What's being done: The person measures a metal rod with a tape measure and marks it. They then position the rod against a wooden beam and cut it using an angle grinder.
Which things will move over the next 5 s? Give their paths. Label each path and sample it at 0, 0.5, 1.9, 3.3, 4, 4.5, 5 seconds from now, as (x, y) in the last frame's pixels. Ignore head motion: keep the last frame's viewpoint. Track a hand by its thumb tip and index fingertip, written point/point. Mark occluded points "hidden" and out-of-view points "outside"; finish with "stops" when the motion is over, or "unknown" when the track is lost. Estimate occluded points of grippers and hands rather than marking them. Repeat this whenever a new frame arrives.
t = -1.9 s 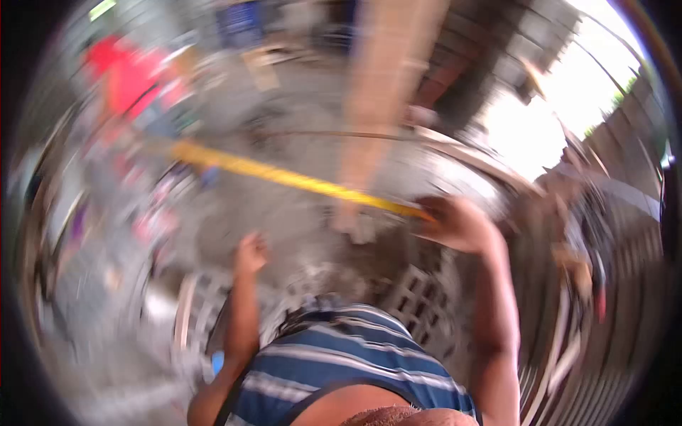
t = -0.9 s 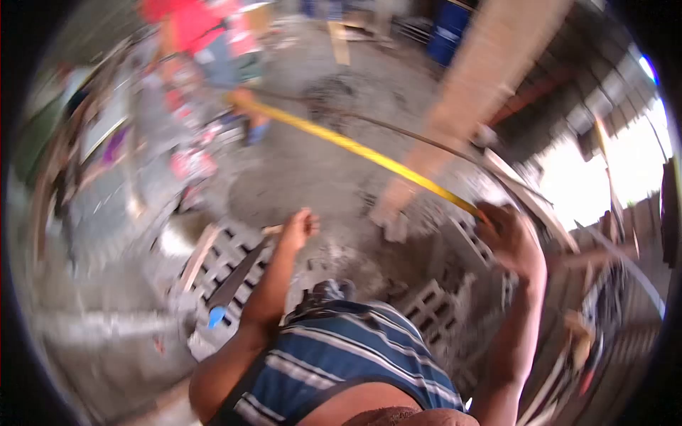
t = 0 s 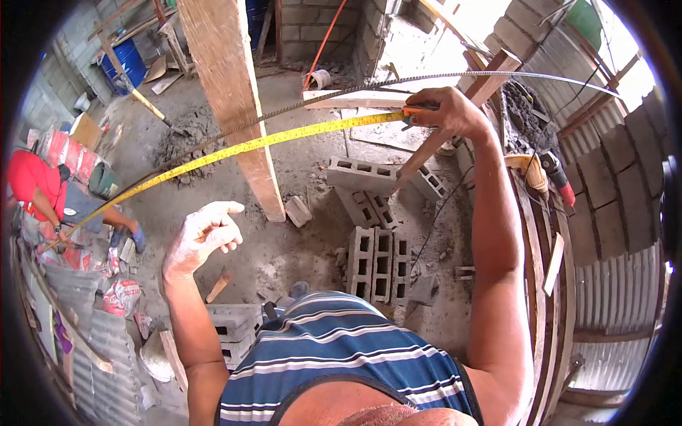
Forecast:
tape measure with yellow blade: (419, 115) (413, 105) (393, 142) (298, 250) (247, 251) (219, 237) (252, 240)
long metal rebar rod: (298, 105) (298, 105) (287, 113) (260, 85) (215, 124) (223, 122) (265, 101)
left hand: (231, 229)/(239, 213) (214, 223)/(221, 206) (269, 117)/(269, 123) (248, 89)/(247, 96) (250, 105)/(254, 113) (263, 102)/(266, 104) (257, 104)/(257, 110)
right hand: (417, 119)/(411, 101) (410, 109)/(407, 94) (383, 153)/(380, 130) (302, 259)/(297, 252) (242, 257)/(238, 246) (212, 248)/(210, 230) (257, 244)/(256, 230)

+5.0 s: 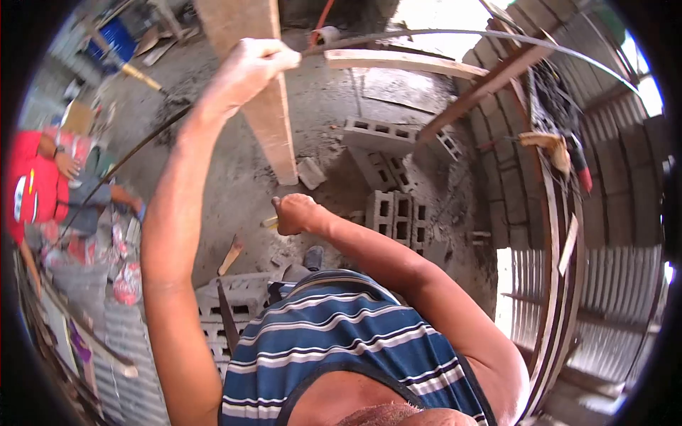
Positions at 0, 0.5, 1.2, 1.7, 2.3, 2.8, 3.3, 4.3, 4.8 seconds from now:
tape measure with yellow blade: (278, 215) (362, 197) (382, 202) (416, 227) (453, 298) (449, 295) (445, 295) (556, 310) (555, 311)
long metal rebar rod: (298, 54) (296, 70) (309, 65) outside (544, 46) (547, 35) hidden hidden hidden
left hand: (294, 58)/(291, 65) (302, 69)/(294, 79) (304, 64)/(294, 75) outside (547, 49)/(542, 50) (545, 29)/(543, 28) (543, 22)/(539, 22) (545, 46)/(539, 38) unknown
right hand: (285, 220)/(280, 203) (366, 199)/(366, 191) (385, 208)/(390, 203) (420, 230)/(427, 221) (461, 294)/(463, 291) (459, 286)/(460, 286) (461, 292)/(459, 293) (563, 306)/(571, 312) unknown

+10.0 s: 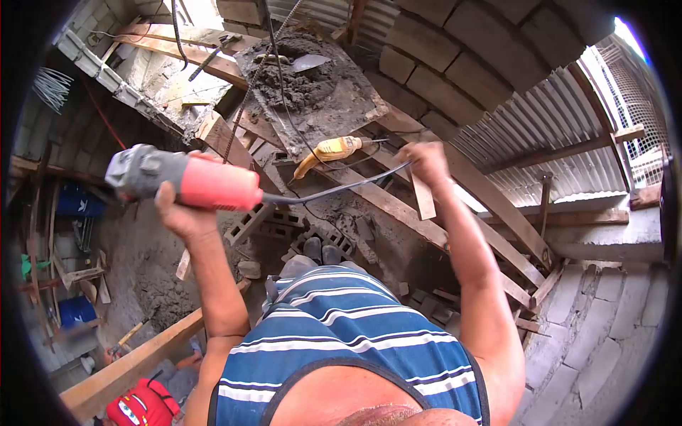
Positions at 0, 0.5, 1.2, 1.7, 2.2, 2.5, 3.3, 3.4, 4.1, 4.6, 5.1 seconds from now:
red and grey angle grinder: (181, 179) (162, 191) (232, 208) (241, 216) (250, 216) (255, 221) (291, 186) (301, 180) (287, 146) (369, 136) (271, 177)
yellow electric drill: (334, 149) (334, 149) (330, 150) (335, 159) (345, 120) stops
left hand: (162, 186)/(185, 150) (142, 196)/(162, 164) (243, 216)/(243, 197) (253, 227)/(253, 206) (263, 227)/(267, 210) (268, 232)/(271, 216) (299, 193)/(305, 179) (312, 190)/(314, 170) (304, 193)/(296, 148) (378, 192)/(367, 148) (298, 196)/(287, 188)
right hand: (408, 154)/(401, 152) (527, 137)/(535, 138) (344, 132)/(345, 149) (338, 145)/(340, 147) (345, 105)/(344, 106) (352, 107)/(355, 106) (311, 173)/(299, 175) (308, 164)/(299, 165) (308, 134)/(290, 132) (407, 128)/(374, 115) (280, 149)/(266, 163)

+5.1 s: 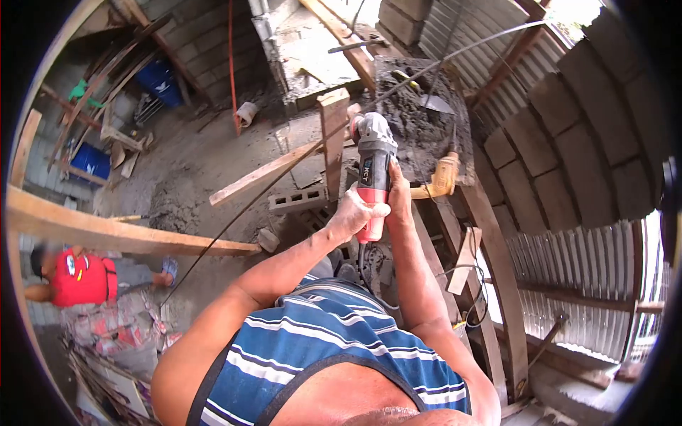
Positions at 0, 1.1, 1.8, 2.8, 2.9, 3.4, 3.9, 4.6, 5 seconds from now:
long metal rebar rod: (314, 147) (314, 147) (322, 153) (315, 149) (315, 149) (312, 149) (312, 150) (297, 148) (297, 148)
red and grey angle grinder: (373, 174) (313, 145) (369, 149) (373, 151) (373, 153) (374, 156) (374, 156) (332, 169) (295, 180)
left hand: (389, 202)/(381, 190) (323, 182)/(301, 165) (310, 148)/(306, 161) (304, 146)/(305, 154) (305, 145)/(304, 155) (305, 145)/(302, 158) (307, 148)/(304, 159) (342, 188)/(345, 187) (308, 175)/(313, 173)
right hand: (394, 157)/(373, 161) (299, 156)/(310, 152) (357, 151)/(375, 141) (360, 156)/(379, 140) (363, 157)/(380, 141) (363, 160)/(382, 144) (364, 161)/(381, 148) (329, 185)/(351, 156) (304, 191)/(315, 166)

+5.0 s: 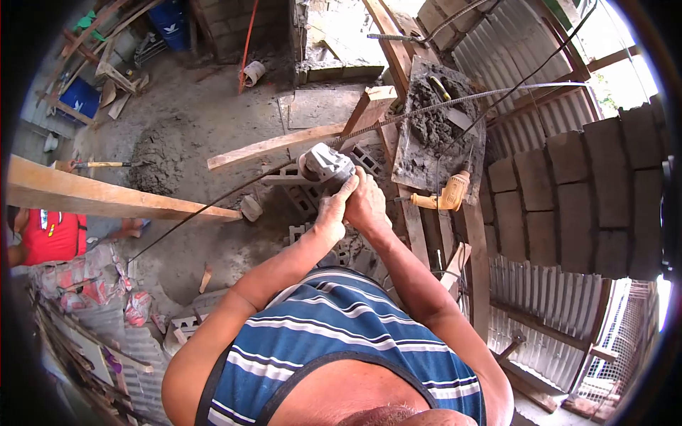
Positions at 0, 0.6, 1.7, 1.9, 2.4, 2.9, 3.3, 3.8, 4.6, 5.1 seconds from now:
long metal rebar rod: (341, 140) (341, 140) (333, 152) (334, 150) (336, 153) (338, 145) (337, 138) (335, 131) stops
red and grey angle grinder: (335, 176) (339, 175) (367, 164) (371, 165) (372, 162) (372, 162) (373, 158) (370, 151) (364, 143) (365, 143)
left hand: (356, 177)/(354, 173) (339, 180)/(348, 173) (337, 149)/(326, 155) (335, 149)/(323, 159) (337, 152)/(322, 165) (334, 145)/(318, 161) (331, 138)/(317, 151) (331, 134)/(310, 145) stops
right hand: (340, 189)/(357, 165) (345, 214)/(362, 188) (358, 177)/(381, 159) (362, 177)/(385, 160) (366, 176)/(386, 161) (366, 177)/(386, 164) (366, 174)/(388, 160) (364, 168)/(386, 151) (361, 160)/(382, 147) (361, 160)/(382, 149)

